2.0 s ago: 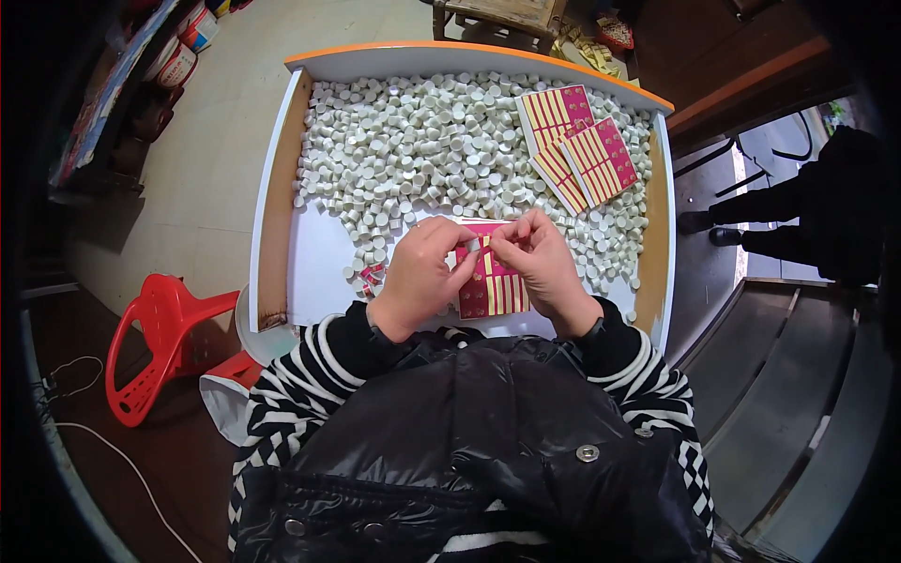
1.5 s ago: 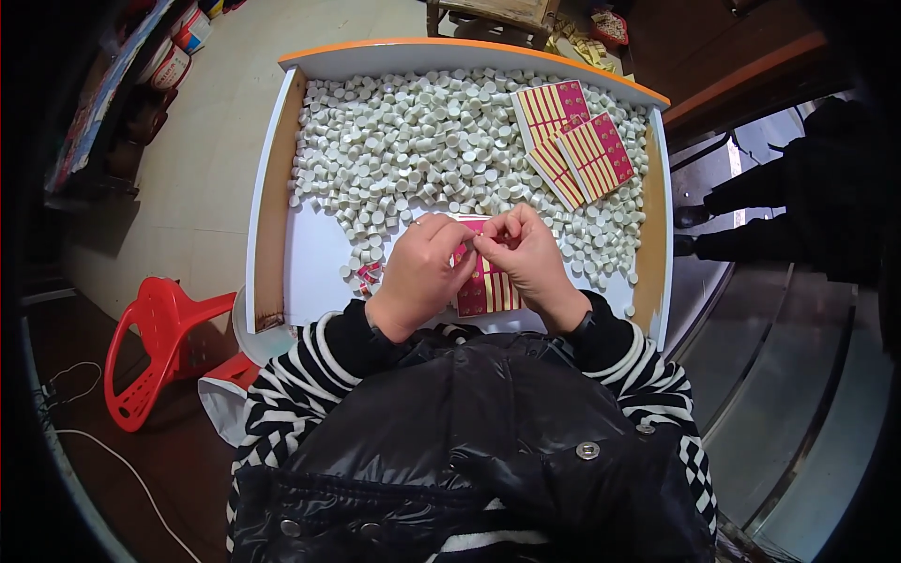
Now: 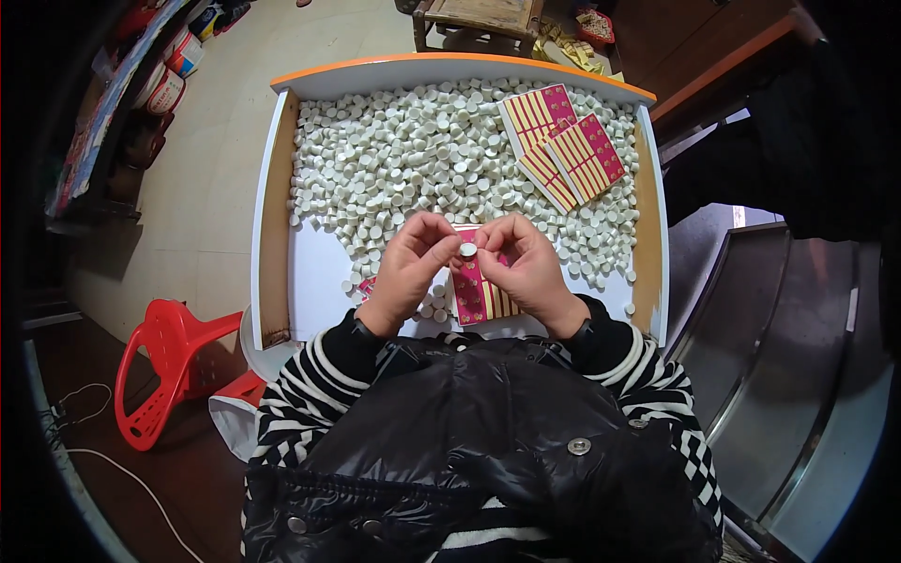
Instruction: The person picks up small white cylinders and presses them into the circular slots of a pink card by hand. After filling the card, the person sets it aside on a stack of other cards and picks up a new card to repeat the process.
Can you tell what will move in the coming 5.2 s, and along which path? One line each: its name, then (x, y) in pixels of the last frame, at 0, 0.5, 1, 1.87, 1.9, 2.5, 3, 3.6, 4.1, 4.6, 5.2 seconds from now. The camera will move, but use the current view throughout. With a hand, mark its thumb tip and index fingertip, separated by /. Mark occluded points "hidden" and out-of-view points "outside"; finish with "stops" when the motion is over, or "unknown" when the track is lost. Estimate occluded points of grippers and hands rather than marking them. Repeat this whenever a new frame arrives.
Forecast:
small white cylinder: hidden hidden hidden hidden hidden hidden (459, 241) (461, 254) (466, 246) (475, 255) (475, 258)
pink and yellow sticker strip: hidden hidden hidden hidden hidden hidden (486, 242) (471, 248) (467, 244) hidden hidden
left hand: (459, 246)/(458, 232) (461, 237)/(469, 232) (455, 255)/(455, 221) (389, 239)/(391, 231) (389, 238)/(391, 230) (466, 270)/(470, 253) (466, 251)/(459, 235) (464, 259)/(464, 247) (469, 257)/(459, 241) (477, 264)/(472, 244) (470, 251)/(469, 246)
right hand: (477, 250)/(489, 247) (482, 249)/(494, 243) (464, 267)/(477, 249) (480, 261)/(485, 246) (482, 258)/(487, 242) (497, 271)/(495, 255) (499, 245)/(523, 238) (474, 253)/(506, 247) (485, 249)/(494, 242) (485, 249)/(495, 247) (477, 265)/(490, 251)

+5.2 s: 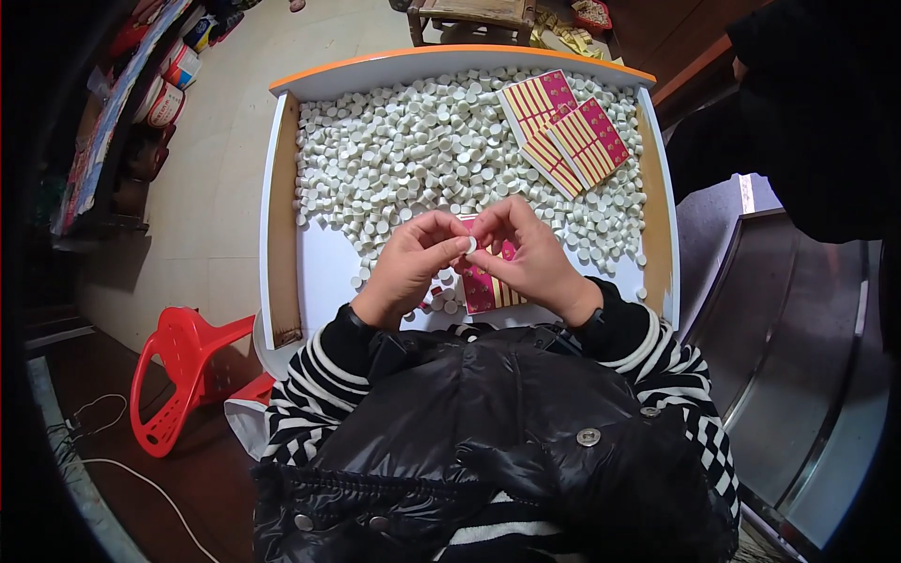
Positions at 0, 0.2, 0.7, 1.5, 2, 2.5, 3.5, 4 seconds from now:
small white cylinder: (470, 245) (457, 270) hidden hidden hidden hidden hidden hidden
left hand: (465, 238)/(463, 233) (453, 269)/(449, 268) (424, 289)/(428, 280) (383, 302)/(380, 288) (390, 299)/(389, 288) (385, 292)/(382, 274) (385, 242)/(381, 229) (479, 249)/(481, 236)
right hand: (473, 252)/(485, 237) (489, 245)/(493, 231) (494, 249)/(491, 228) (475, 256)/(472, 235) (474, 254)/(474, 233) (472, 256)/(473, 237) (482, 252)/(482, 231) (510, 254)/(517, 239)

